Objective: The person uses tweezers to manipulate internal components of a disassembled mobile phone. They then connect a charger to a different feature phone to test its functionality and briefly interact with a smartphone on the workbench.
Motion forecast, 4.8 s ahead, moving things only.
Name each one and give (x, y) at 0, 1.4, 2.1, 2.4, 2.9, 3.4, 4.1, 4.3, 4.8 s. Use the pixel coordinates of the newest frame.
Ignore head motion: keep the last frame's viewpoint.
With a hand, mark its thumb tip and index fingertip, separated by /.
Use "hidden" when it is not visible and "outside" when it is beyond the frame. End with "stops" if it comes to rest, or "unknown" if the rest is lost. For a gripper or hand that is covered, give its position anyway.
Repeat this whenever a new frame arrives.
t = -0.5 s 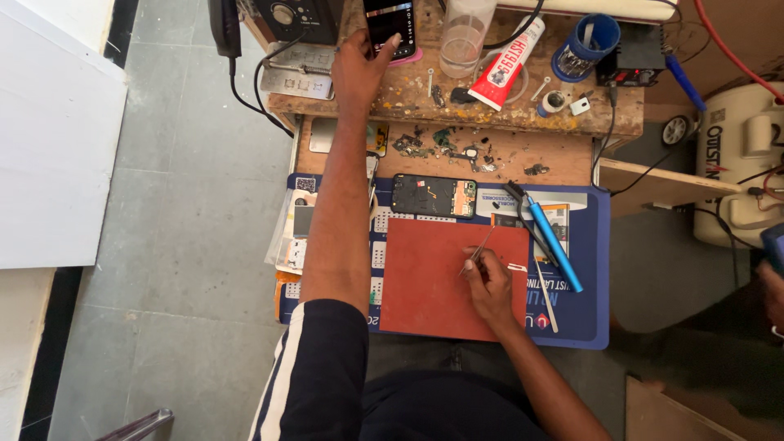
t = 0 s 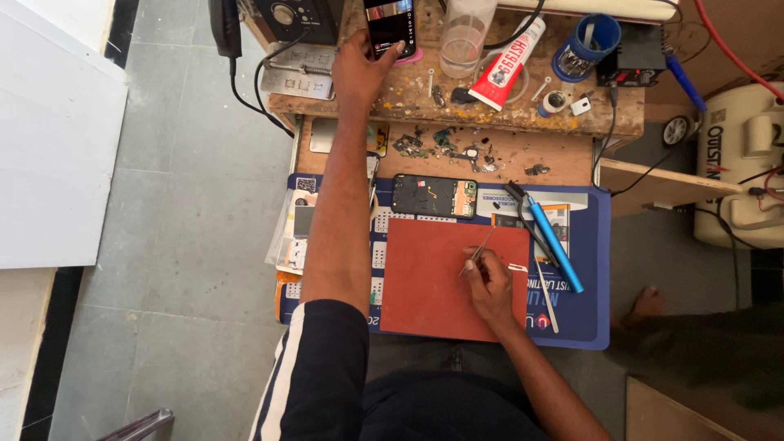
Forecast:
thin metal tweezers: (478, 250) (477, 250) (477, 251) (477, 251) (490, 253) (507, 250) (501, 245) stops
left hand: (401, 46)/(383, 39) (406, 57)/(376, 30) (404, 53)/(376, 36) (393, 34)/(374, 35) (359, 59)/(336, 30) (454, 264)/(453, 244) (378, 252)/(372, 246) (312, 236)/(290, 222) (303, 233)/(278, 213)
right hand: (467, 261)/(465, 253) (467, 261)/(465, 253) (467, 261)/(465, 253) (467, 261)/(465, 252) (473, 261)/(478, 251) (481, 260)/(487, 247) stops

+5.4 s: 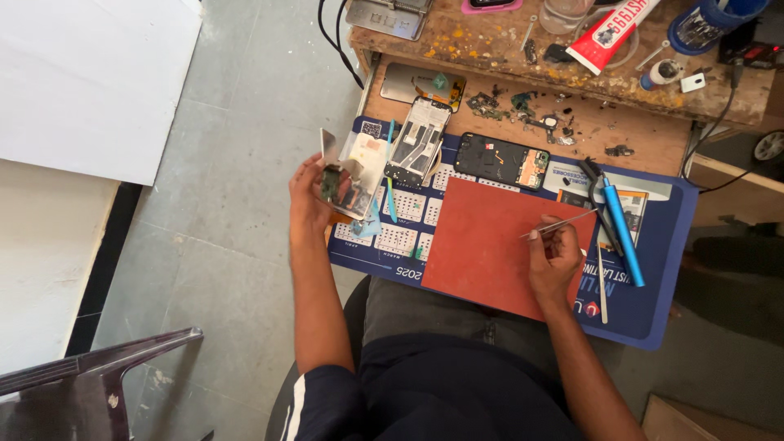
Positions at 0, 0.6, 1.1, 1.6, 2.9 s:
opened white feature phone: (333, 175) (352, 156) (360, 168) (363, 171) hidden
left hand: (319, 159)/(322, 151) (359, 166)/(332, 149) (365, 185)/(346, 161) (374, 189)/(344, 161) (496, 234)/(499, 218)

